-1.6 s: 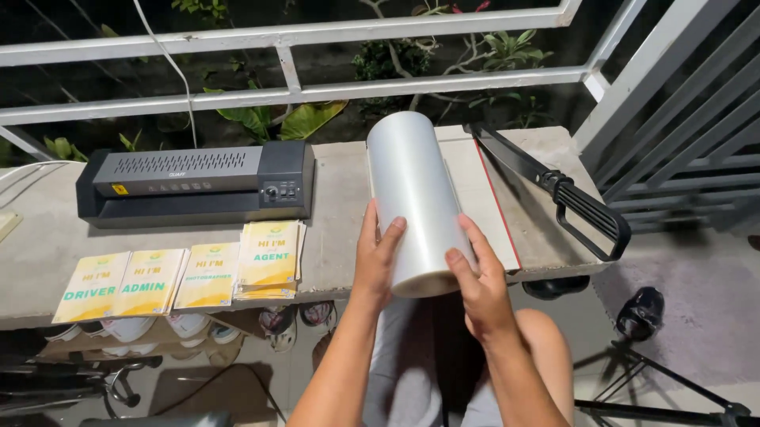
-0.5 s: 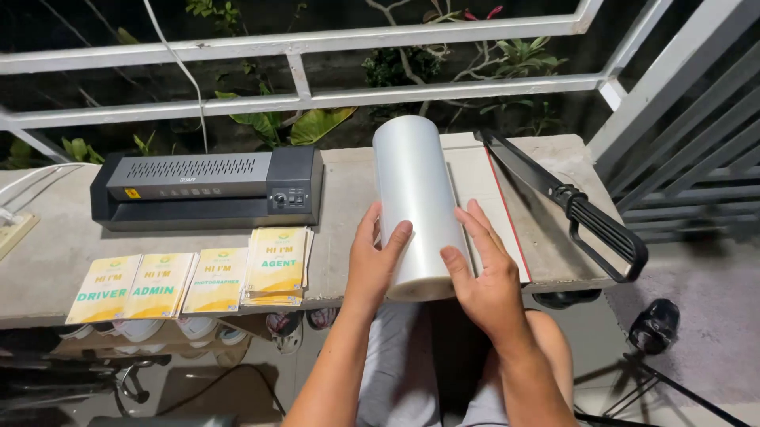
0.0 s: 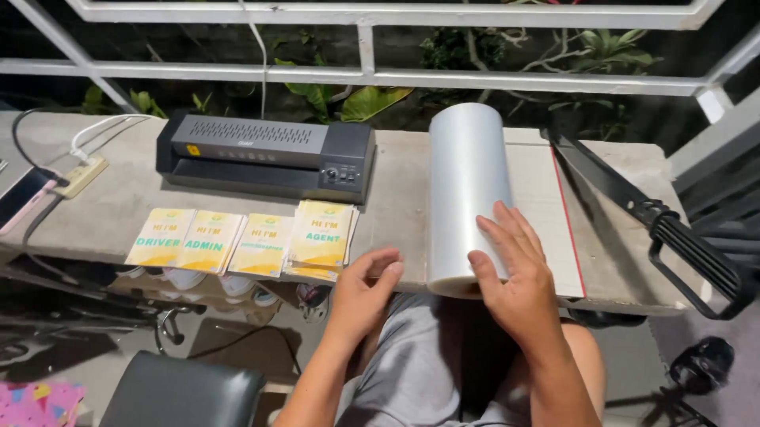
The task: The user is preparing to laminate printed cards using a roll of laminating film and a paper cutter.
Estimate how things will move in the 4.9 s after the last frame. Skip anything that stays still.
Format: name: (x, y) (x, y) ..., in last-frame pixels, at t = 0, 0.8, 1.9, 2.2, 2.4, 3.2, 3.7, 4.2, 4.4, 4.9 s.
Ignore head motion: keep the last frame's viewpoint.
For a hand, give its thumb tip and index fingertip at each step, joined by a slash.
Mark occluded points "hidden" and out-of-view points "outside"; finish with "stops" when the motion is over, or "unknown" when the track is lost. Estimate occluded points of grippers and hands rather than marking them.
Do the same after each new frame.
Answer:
yellow "Hi I'm Agent" card: (322, 234) (317, 228) (479, 212) (473, 217) (474, 215) (476, 219) stops
left hand: (399, 266)/(396, 249) (329, 253)/(301, 236) (443, 228)/(438, 221) (426, 224)/(425, 224) (432, 224)/(429, 225) (444, 222)/(443, 212) (443, 224)/(436, 204) (435, 224)/(428, 204) (435, 223)/(423, 198) (437, 225)/(421, 184)
right hand: (469, 254)/(477, 222) (465, 257)/(464, 235) (488, 239)/(514, 196) (496, 230)/(518, 191) (500, 225)/(517, 189) (496, 226)/(511, 196) (502, 230)/(507, 212) stops

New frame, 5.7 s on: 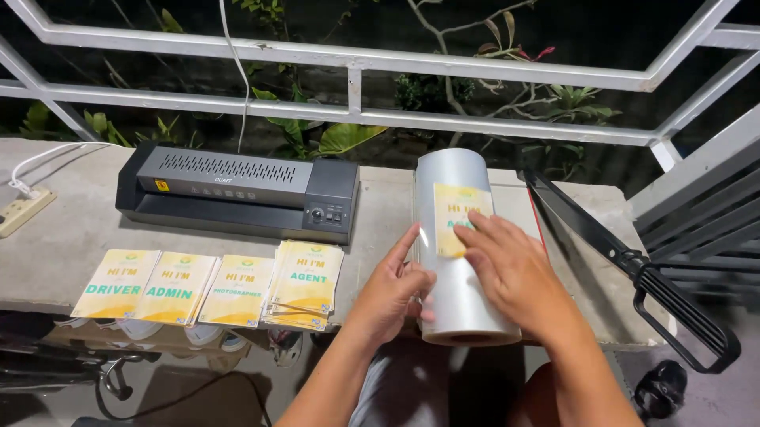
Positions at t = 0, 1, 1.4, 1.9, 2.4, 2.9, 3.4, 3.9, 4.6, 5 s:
yellow "Hi I'm Agent" card: (463, 221) (454, 205) (461, 268) (461, 264) (462, 265) (463, 264) (461, 262) (455, 262) (516, 251) (559, 267)
left hand: (433, 278)/(416, 226) (430, 276)/(413, 228) (423, 260)/(419, 226) (430, 261)/(419, 225) (427, 247)/(423, 226) (434, 252)/(422, 223) (432, 253)/(420, 226) (425, 256)/(424, 248) (488, 242)/(472, 216) (531, 231)/(518, 216)
right hand: (469, 253)/(456, 229) (458, 225)/(445, 214) (468, 305)/(454, 281) (471, 302)/(451, 275) (479, 303)/(453, 276) (502, 299)/(480, 261) (534, 296)/(519, 268) (521, 306)/(511, 281) (550, 283)/(557, 247) (568, 288)/(562, 270)

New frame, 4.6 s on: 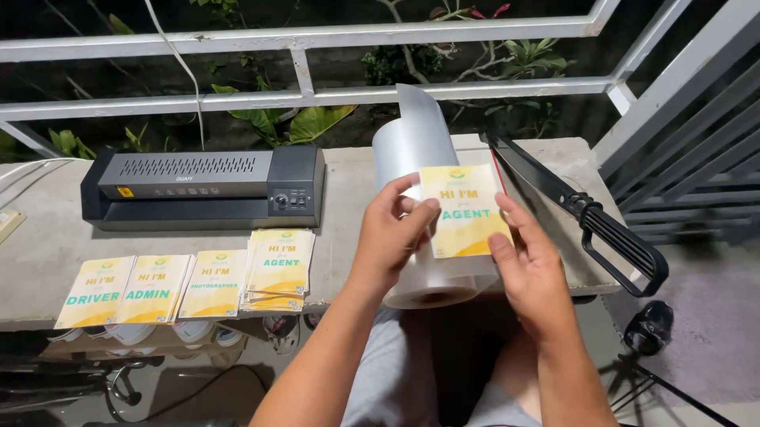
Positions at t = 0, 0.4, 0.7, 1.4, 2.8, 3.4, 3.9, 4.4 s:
roll of clear laminating film: (416, 211) (420, 207) (421, 210) (423, 207) (429, 204) (431, 202) (435, 199) (434, 212)
yellow "Hi I'm Agent" card: (464, 210) (511, 221) (517, 245) (565, 323) hidden (627, 101) (564, 212) (560, 212)
black paper cutter blade arm: (579, 206) (579, 206) (579, 206) (579, 206) hidden (580, 37) stops
left hand: (435, 204)/(422, 183) (472, 188)/(465, 176) (481, 204)/(509, 192) (482, 277)/(510, 257) (498, 294)/(495, 275) (502, 278)/(500, 272) (493, 256)/(505, 258) (433, 314)/(419, 226)
right hand: (498, 236)/(504, 201) (520, 240)/(515, 223) (526, 255)/(523, 246) (584, 315)/(591, 321) unknown

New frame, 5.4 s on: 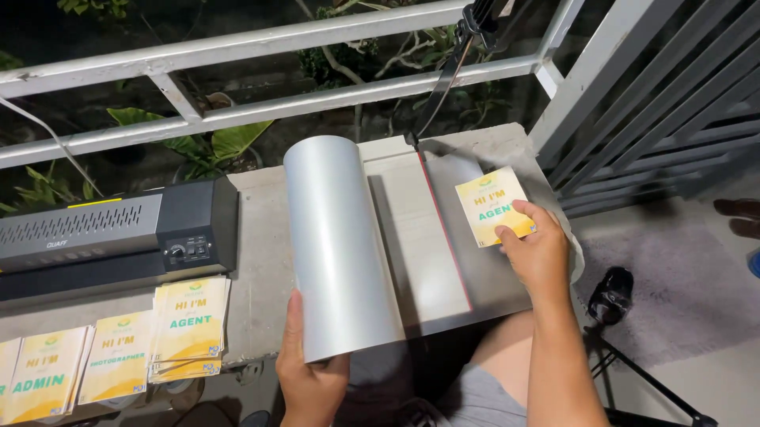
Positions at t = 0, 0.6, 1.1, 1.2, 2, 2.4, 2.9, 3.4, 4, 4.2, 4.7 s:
roll of clear laminating film: (340, 247) (337, 240) (342, 231) (343, 228) (351, 227) stops
yellow "Hi I'm Agent" card: (496, 206) (496, 193) (493, 194) (493, 193) (504, 194) (493, 202) (480, 200) (472, 175) (455, 181) stops
left hand: (342, 334)/(289, 298) (345, 327)/(286, 295) (350, 315)/(293, 282) (351, 313)/(295, 279) (357, 315)/(313, 266) (360, 318)/(322, 264) (359, 318)/(326, 264) (358, 319)/(322, 265) (356, 317)/(316, 266) stops
right hand: (502, 230)/(512, 206) (503, 216)/(513, 192) (501, 215)/(512, 192) (500, 215)/(511, 191) (506, 207)/(520, 189) (497, 223)/(508, 196) (504, 208)/(497, 195) (490, 187)/(490, 167) (478, 177)/(478, 180) (476, 181)/(476, 182) (476, 184)/(484, 173)

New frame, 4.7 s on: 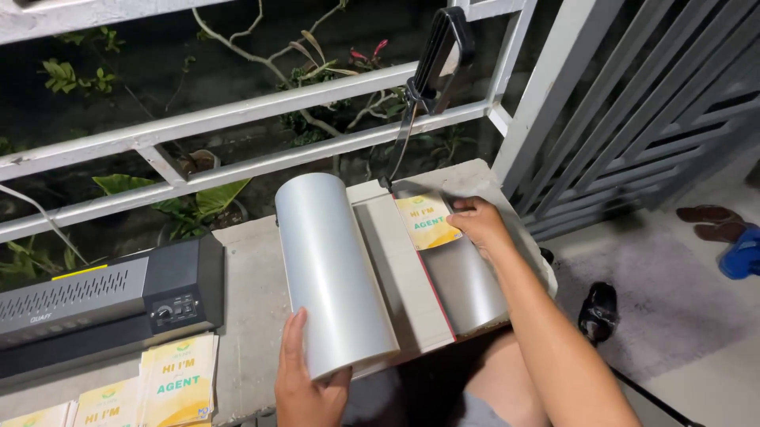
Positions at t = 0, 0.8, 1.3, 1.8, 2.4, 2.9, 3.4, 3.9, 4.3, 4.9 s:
roll of clear laminating film: (332, 275) (347, 273) (340, 268) (330, 272) (308, 279) (313, 278) (321, 273) stops
left hand: (344, 365)/(298, 313) (382, 285)/(358, 248) (376, 281)/(351, 251) (345, 280)/(277, 249) (311, 296)/(256, 280) (308, 299)/(254, 284) (320, 294)/(265, 281) (347, 282)/(275, 271) (350, 279)/(271, 268) (350, 277)/(273, 264)
right hand: (448, 219)/(454, 209) (446, 219)/(450, 208) (447, 219)/(452, 209) (449, 219)/(453, 209) (448, 220)/(453, 209) (452, 215)/(457, 206) (456, 214)/(461, 206) (458, 218)/(463, 201) (460, 216)/(460, 196) (408, 258)/(404, 235)

